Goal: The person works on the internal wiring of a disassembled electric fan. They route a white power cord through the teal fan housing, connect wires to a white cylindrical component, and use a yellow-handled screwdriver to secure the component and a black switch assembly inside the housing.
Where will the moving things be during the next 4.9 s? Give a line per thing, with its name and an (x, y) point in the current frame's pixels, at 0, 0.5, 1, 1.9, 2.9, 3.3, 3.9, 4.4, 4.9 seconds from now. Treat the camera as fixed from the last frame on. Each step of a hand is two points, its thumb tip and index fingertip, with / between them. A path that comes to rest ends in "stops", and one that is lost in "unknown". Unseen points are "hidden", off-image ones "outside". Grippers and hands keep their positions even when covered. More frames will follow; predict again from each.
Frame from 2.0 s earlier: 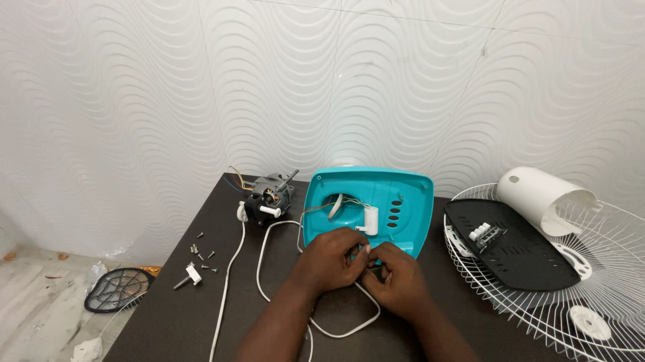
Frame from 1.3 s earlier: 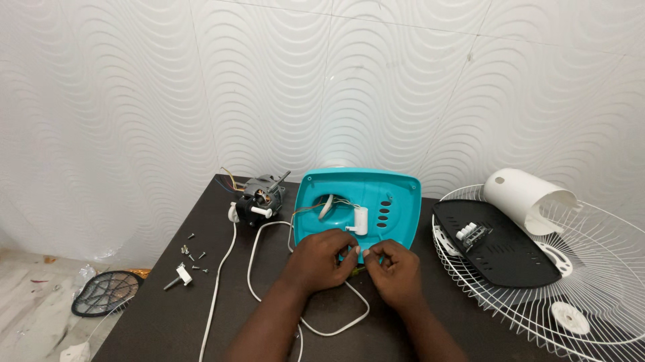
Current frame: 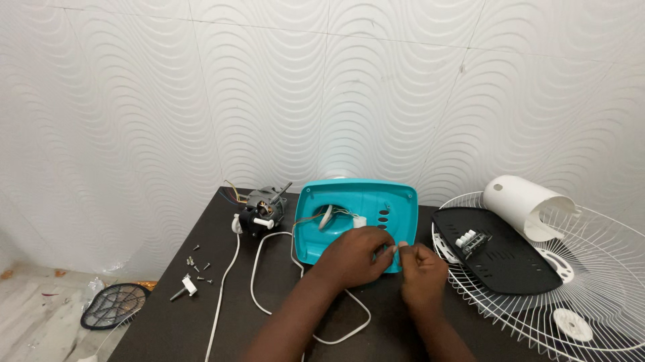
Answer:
black switch assembly with white buttons: (472, 242) (460, 244) (450, 246) (449, 229) (387, 225) stops
left hand: (394, 252)/(390, 250) (431, 241)/(430, 234) (439, 256)/(445, 244) (434, 253)/(439, 229) (375, 236)/(376, 224) (375, 238)/(377, 230) (369, 238)/(367, 225) (369, 237)/(362, 212) (369, 237)/(362, 214)
right hand: (401, 245)/(401, 265) (438, 224)/(444, 236) (444, 252)/(459, 235) (449, 245)/(457, 236) (378, 249)/(390, 238) (382, 246)/(398, 231) (382, 244)/(399, 230) (380, 245)/(392, 231) (379, 246)/(390, 230)

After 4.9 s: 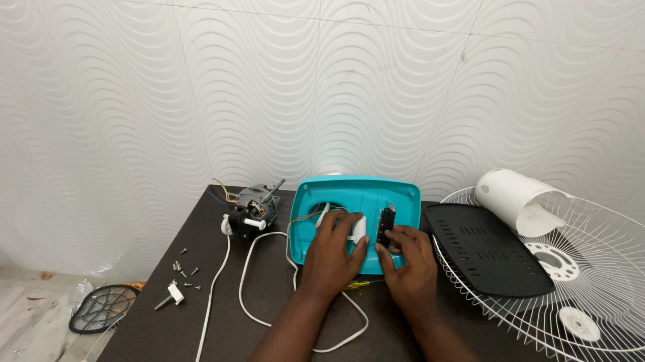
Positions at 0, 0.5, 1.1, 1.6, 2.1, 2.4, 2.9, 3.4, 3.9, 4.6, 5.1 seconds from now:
left hand: (367, 240)/(360, 215) (367, 241)/(376, 217) (365, 243)/(381, 220) (365, 244)/(380, 222) (365, 247)/(377, 220) (367, 245)/(373, 220) (358, 231)/(362, 222) (317, 240)/(316, 232) (274, 243)/(275, 238) stops
right hand: (378, 248)/(389, 231) (379, 249)/(388, 225) (380, 259)/(388, 228) (378, 257)/(389, 227) (379, 253)/(391, 224) (376, 252)/(390, 227) (350, 275)/(355, 269) (347, 277)/(355, 277) (344, 278)/(350, 278) (280, 280)/(280, 268) (279, 283)/(280, 275)

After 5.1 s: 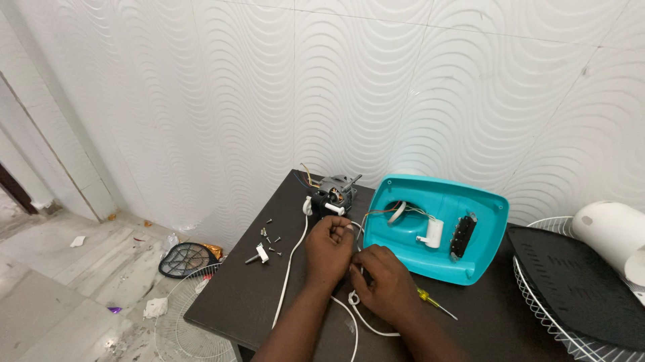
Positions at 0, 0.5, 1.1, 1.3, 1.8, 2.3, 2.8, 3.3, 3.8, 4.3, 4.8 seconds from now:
small metal screw: hidden hidden hidden hidden hidden (258, 239) (317, 241) (383, 242) (419, 234) (473, 220) (471, 219)
left hand: (349, 230)/(349, 226) (347, 224)/(347, 221) (280, 211)/(279, 209) (255, 230)/(257, 226) (260, 239)/(259, 235) (264, 237)/(261, 241) (273, 225)/(273, 223) (382, 235)/(386, 236) (419, 228)/(423, 226) (444, 263)/(448, 218) (430, 256)/(440, 221)
right hand: (351, 270)/(354, 262) (352, 267)/(356, 262) (351, 265)/(356, 262) (351, 267)/(355, 262) (348, 267)/(352, 262) (348, 268)/(352, 264) (352, 262)/(356, 259) (385, 249)/(391, 235) (423, 236)/(427, 231) (472, 225)/(480, 228) (473, 227)/(481, 232)

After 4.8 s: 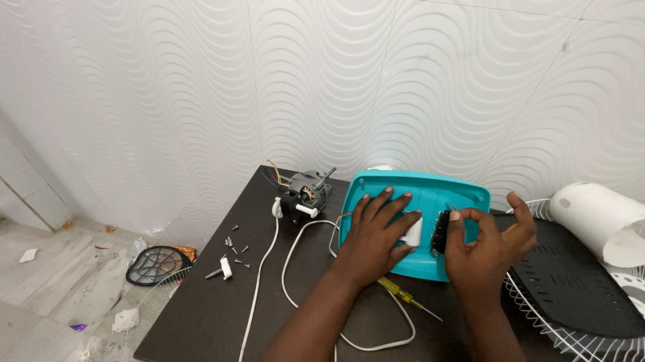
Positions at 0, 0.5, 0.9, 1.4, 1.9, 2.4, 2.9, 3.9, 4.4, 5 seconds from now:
yellow-handled screwdriver: (404, 296) (404, 296) (404, 296) (404, 296) (404, 296) (404, 296) (404, 296) (404, 296) (383, 283) (410, 252)
right hand: (454, 218)/(461, 221) (452, 215)/(461, 216) (452, 214)/(462, 220) (454, 220)/(459, 215) (450, 214)/(459, 219) (450, 217)/(462, 215) (450, 215)/(462, 216) (450, 216)/(465, 214) (379, 295)/(386, 274) (409, 261)/(411, 258)

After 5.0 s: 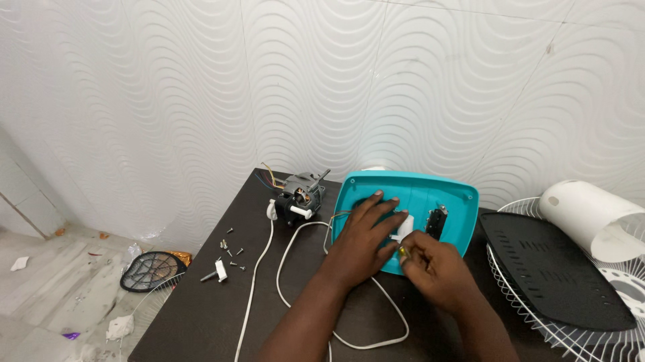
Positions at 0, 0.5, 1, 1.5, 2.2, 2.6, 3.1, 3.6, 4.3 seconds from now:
yellow-handled screwdriver: (403, 251) (458, 217) (481, 241) (474, 244) (475, 238) (473, 247) (479, 241) (474, 244) (483, 239)
right hand: (403, 260)/(405, 258) (440, 215)/(466, 192) (467, 229)/(478, 223) (457, 234)/(483, 224) (450, 226)/(473, 240) (456, 231)/(471, 226) (457, 230)/(470, 224) (459, 238)/(463, 223) (459, 225)/(472, 230)

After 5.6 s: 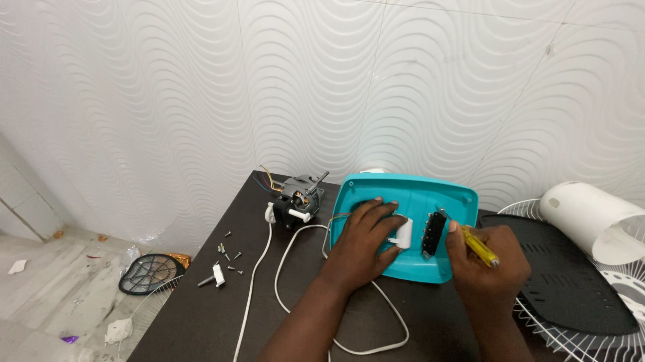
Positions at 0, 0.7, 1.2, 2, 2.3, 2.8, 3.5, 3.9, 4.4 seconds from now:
right hand: (453, 226)/(467, 239) (456, 237)/(469, 232) (460, 235)/(467, 232) (458, 232)/(470, 223) (458, 231)/(470, 221) (452, 228)/(469, 249) (461, 238)/(472, 233) (459, 233)/(473, 232) (459, 227)/(471, 257)

